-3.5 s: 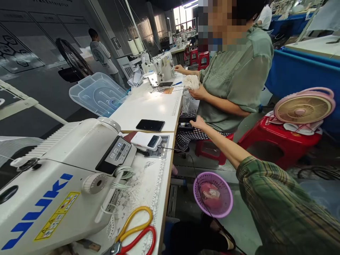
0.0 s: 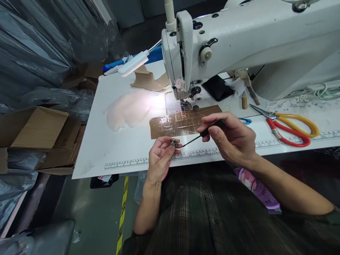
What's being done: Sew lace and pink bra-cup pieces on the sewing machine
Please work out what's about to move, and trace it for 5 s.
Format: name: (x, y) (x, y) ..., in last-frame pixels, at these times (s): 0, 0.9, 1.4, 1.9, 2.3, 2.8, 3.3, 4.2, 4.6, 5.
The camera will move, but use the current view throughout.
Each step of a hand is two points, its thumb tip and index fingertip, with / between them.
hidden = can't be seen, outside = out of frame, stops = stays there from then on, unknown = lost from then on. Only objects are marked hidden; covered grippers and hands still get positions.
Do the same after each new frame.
black-handled screwdriver: (203, 133) (158, 103) stops
small metal bobbin case: (175, 144) (155, 107) stops
left hand: (177, 147)/(173, 141) (154, 110)/(157, 107) stops
right hand: (210, 131)/(203, 123) (158, 110)/(154, 102) stops

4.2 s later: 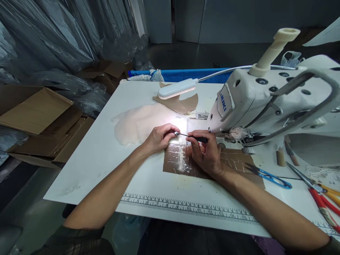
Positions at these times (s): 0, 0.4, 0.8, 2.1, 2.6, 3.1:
small metal bobbin case: (176, 133) (177, 133) (177, 133) hidden hidden (198, 202)

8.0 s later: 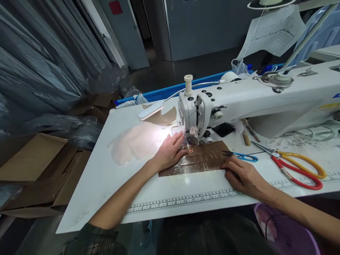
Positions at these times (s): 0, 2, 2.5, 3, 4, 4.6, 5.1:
left hand: (186, 151)/(187, 140) (172, 135)/(172, 139) (176, 144)/(180, 137) (189, 143)/(187, 145) (191, 144)/(188, 144) (173, 132)/(173, 135) (179, 137)/(179, 138)

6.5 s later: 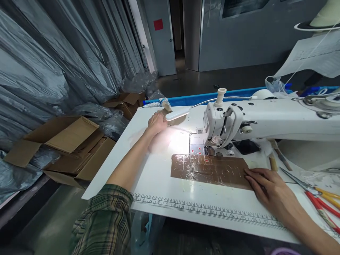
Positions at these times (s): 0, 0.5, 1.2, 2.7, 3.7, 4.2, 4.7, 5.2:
blue thread snips: hidden hidden hidden (208, 182) (191, 174) (208, 174) (227, 174) (246, 174)
beige-pink bra-cup fabric piece: (173, 117) (169, 122) (159, 117) (182, 137) (180, 141) (185, 143) (184, 144) (184, 147)
sheer pale mesh piece: hidden hidden hidden (169, 157) (162, 168) (173, 172) (173, 175) hidden
left hand: (167, 122)/(163, 118) (155, 148)/(149, 136) (164, 129)/(160, 131) (172, 140)/(170, 141) (177, 156)/(177, 144) (183, 169)/(186, 150) (183, 174)/(186, 152) (171, 157)/(176, 147)
right hand: (251, 181)/(246, 173) (254, 185)/(251, 177) (199, 164)/(193, 155) (200, 186)/(201, 185) (190, 174)/(195, 185) (188, 158)/(190, 172) (188, 159)/(191, 174) (200, 175)/(195, 160)

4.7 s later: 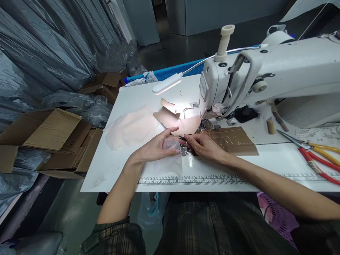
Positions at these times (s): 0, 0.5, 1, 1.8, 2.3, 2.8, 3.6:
blue thread snips: (227, 145) (247, 142) stops
beige-pink bra-cup fabric piece: (178, 121) (178, 124) (181, 143) (187, 135) (184, 133) (185, 127) (184, 133)
left hand: (180, 153)/(181, 129) (166, 138)/(169, 126) (175, 124)/(168, 118) (197, 156)/(198, 141) (194, 155)/(198, 142) (192, 145)/(196, 136) (199, 123)/(198, 123)
right hand: (184, 137)/(190, 151) (198, 150)/(192, 137) (201, 141)/(197, 145) (198, 139)/(201, 143) (212, 142)/(215, 151) (298, 197)/(318, 218) (204, 148)/(198, 144)

